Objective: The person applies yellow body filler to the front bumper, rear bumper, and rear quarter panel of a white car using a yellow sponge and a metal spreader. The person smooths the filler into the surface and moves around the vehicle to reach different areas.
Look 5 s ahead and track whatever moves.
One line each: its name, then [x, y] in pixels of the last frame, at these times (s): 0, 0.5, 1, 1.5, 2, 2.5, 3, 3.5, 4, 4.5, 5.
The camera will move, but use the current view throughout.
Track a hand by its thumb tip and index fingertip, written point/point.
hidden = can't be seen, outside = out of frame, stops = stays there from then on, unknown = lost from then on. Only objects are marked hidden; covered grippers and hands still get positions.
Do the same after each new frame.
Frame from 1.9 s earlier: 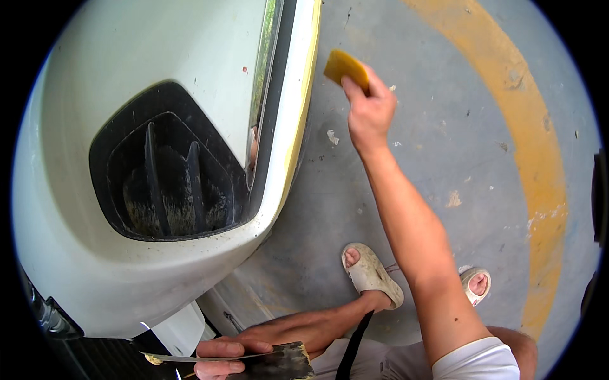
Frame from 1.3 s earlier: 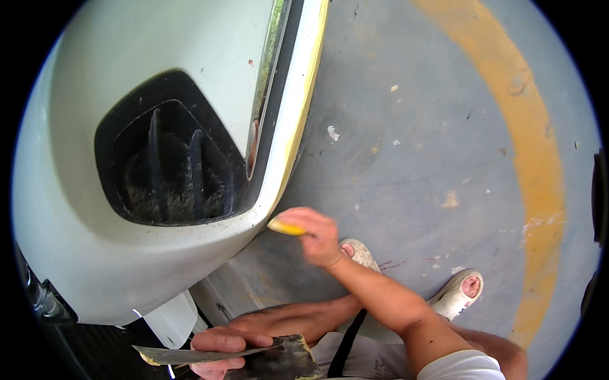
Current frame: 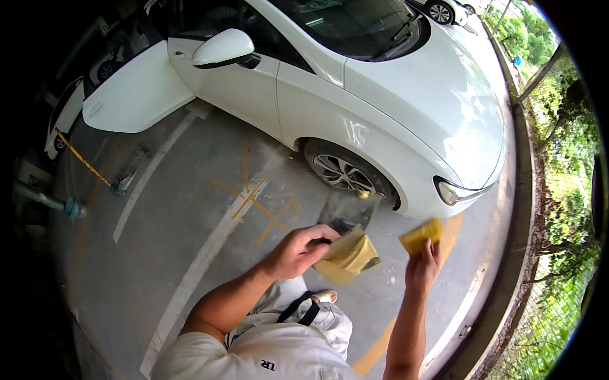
yellow plastic spreader: [421, 237] [163, 128] [111, 135] [113, 117] [77, 170] [59, 181] [58, 182] [63, 162] [70, 127] [79, 107] [100, 83]
pair of metal scrapers with yellow filler: [347, 241] [153, 180] [127, 169] [113, 147] [75, 182] [64, 196] [56, 194] [58, 166] [70, 130] [78, 104] [87, 89]
left hand: [321, 238]/[333, 232] [146, 192]/[148, 187] [122, 182]/[123, 176] [109, 159]/[109, 154] [76, 189]/[75, 186] [66, 204]/[65, 200] [56, 199]/[55, 197] [57, 169]/[58, 167] [69, 132]/[70, 130] [78, 107]/[78, 106] [86, 92]/[86, 90]
right hand: [425, 243]/[429, 231] [165, 117]/[168, 113] [113, 131]/[113, 131] [111, 116]/[109, 123] [74, 170]/[73, 174] [61, 181]/[60, 180] [56, 182]/[56, 183] [63, 161]/[64, 161] [71, 128]/[70, 127] [79, 109]/[78, 107] [100, 81]/[101, 81]

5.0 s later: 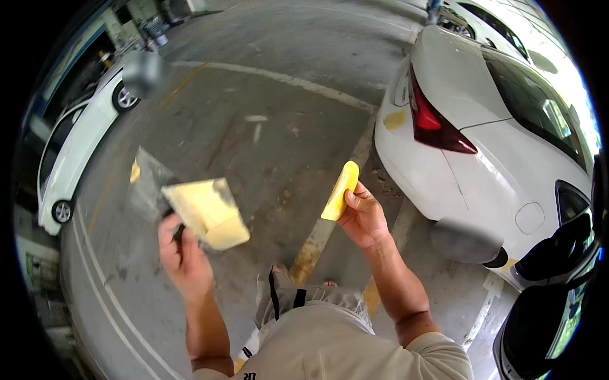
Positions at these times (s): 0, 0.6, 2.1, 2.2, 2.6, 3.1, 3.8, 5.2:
yellow plastic spreader: [341, 191] [366, 136] [404, 105] [404, 104] [403, 104] [384, 104] [385, 111] [407, 107]
pair of metal scrapers with yellow filler: [187, 204] [314, 45] [379, 86] [378, 85] [376, 87] [378, 86] [383, 92] [387, 74]
left hand: [189, 229]/[184, 212] [306, 46]/[311, 43] [376, 84]/[375, 85] [376, 84]/[375, 85] [375, 88]/[375, 85] [375, 82]/[376, 86] [376, 89]/[379, 89] [380, 75]/[387, 75]
right hand: [350, 187]/[342, 178] [366, 133]/[370, 135] [398, 108]/[406, 103] [398, 107]/[406, 102] [400, 107]/[405, 102] [381, 106]/[387, 105] [380, 115]/[387, 110] [402, 112]/[408, 103]

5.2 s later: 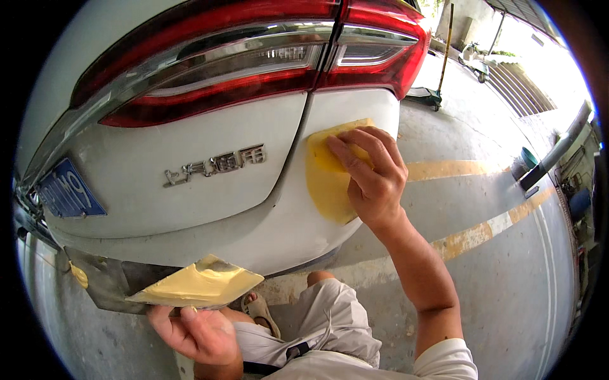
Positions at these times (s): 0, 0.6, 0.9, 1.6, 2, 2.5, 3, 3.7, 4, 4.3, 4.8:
yellow plastic spreader: [336, 152] [338, 217] [365, 182] [350, 182] [382, 198] [372, 194] [373, 134] [377, 181] [342, 139] [346, 223] [320, 147]
pair of metal scrapers with yellow filler: [167, 284] [168, 277] [165, 275] [172, 276] [173, 280] [180, 284] [175, 285] [182, 284] [176, 287] stops
left hand: [184, 313]/[169, 287] [179, 304]/[166, 280] [175, 305]/[160, 278] [182, 302]/[169, 277] [183, 308]/[169, 282] [188, 312]/[171, 282] stops
right hand: [351, 168]/[338, 141] [358, 230]/[344, 212] [382, 197]/[370, 180] [375, 193]/[357, 174] [394, 206]/[383, 191] [385, 200]/[378, 189] [387, 136]/[375, 127] [394, 191]/[380, 173] [361, 152]/[342, 134] [363, 233]/[348, 216] [345, 159]/[328, 138]

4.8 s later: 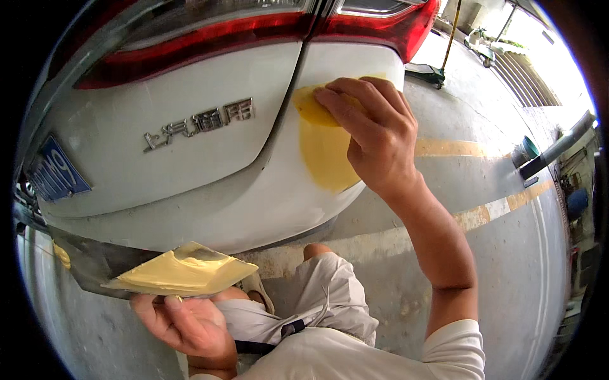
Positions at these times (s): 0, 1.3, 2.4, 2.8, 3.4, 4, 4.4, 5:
yellow plastic spreader: [321, 104] [358, 211] [363, 246] [359, 246] [321, 224] [54, 330] [63, 315] [64, 216]
pair of metal scrapers with yellow filler: [154, 269] [159, 264] [161, 283] [169, 287] [180, 299] hidden [58, 331] [29, 246]
left hand: [171, 301]/[152, 270] [170, 296]/[151, 266] [166, 305]/[134, 270] [173, 306]/[148, 270] [175, 321]/[173, 306] unknown
right hand: [349, 120]/[330, 95] [375, 223]/[367, 205] [367, 249]/[367, 239] [361, 251]/[360, 238] [328, 227]/[320, 213] unknown

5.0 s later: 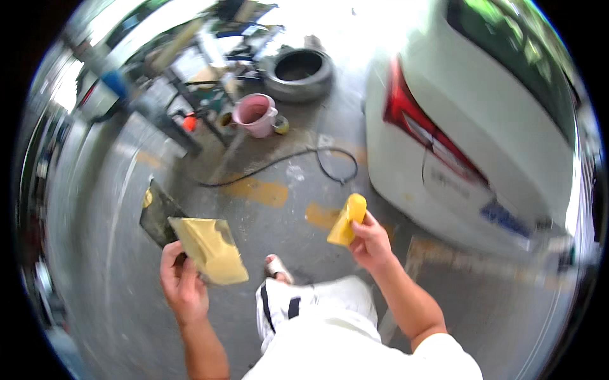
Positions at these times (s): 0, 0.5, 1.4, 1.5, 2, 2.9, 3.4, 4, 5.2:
yellow plastic spreader: [348, 219] [365, 235] [401, 204] [396, 201] [405, 209] [405, 201] [402, 213] [401, 213] [408, 207]
pair of metal scrapers with yellow filler: [192, 238] [314, 121] [357, 144] [359, 143] [361, 143] [362, 140] [356, 140] [352, 138] [352, 141]
left hand: [189, 259]/[186, 244] [298, 125]/[301, 122] [349, 143]/[351, 144] [353, 143]/[353, 143] [356, 142]/[356, 140] [356, 141]/[356, 139] [352, 139]/[352, 136] [345, 134]/[347, 134] [345, 137]/[345, 136]
right hand: [352, 228]/[348, 212] [366, 236]/[373, 233] [398, 206]/[404, 206] [391, 203]/[399, 203] [401, 208]/[407, 211] [396, 208]/[406, 205] [398, 212]/[406, 213] [395, 211]/[404, 213] [399, 214]/[409, 211]

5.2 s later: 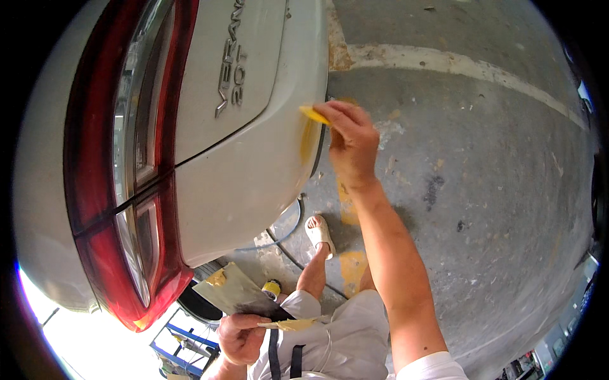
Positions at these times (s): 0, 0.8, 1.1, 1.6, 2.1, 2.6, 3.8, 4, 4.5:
yellow plastic spreader: [315, 115] [323, 196] [318, 225] hidden outside outside outside outside outside
pair of metal scrapers with yellow filler: [255, 304] [250, 321] [222, 355] hidden outside outside outside outside outside
left hand: [260, 325]/[257, 322] [251, 341]/[249, 339] [228, 377]/[224, 375] unknown
right hand: [337, 127]/[324, 110] [330, 192]/[328, 182] [326, 234]/[319, 209] unknown

